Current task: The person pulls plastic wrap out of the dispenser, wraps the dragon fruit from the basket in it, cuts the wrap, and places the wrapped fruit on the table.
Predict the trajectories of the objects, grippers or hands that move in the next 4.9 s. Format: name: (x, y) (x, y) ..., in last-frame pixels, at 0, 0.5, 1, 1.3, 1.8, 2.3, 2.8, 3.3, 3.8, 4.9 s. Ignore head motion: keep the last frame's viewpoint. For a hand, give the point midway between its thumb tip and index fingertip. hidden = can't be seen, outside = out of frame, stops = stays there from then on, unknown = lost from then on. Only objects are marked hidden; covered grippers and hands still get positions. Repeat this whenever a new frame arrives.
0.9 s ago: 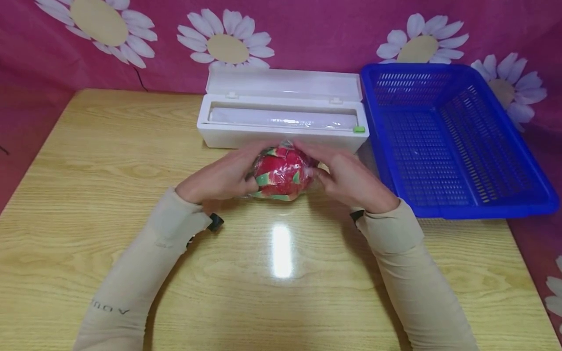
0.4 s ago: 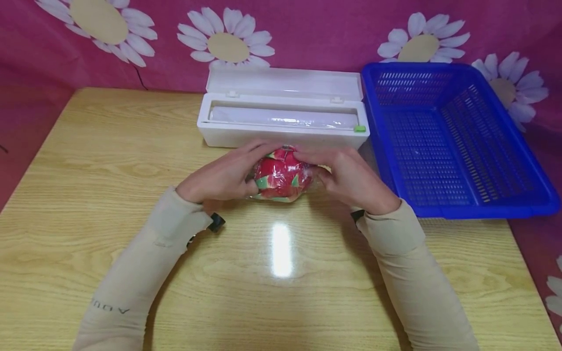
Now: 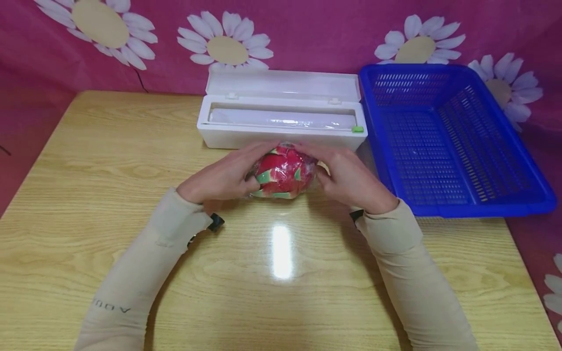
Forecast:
right hand: (308, 158) (319, 162) (322, 164) (322, 166) (316, 164) (326, 169) (323, 163) stops

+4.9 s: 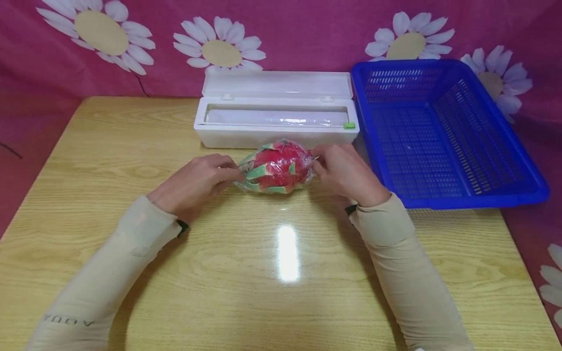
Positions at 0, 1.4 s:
right hand: (315, 163) (326, 168)

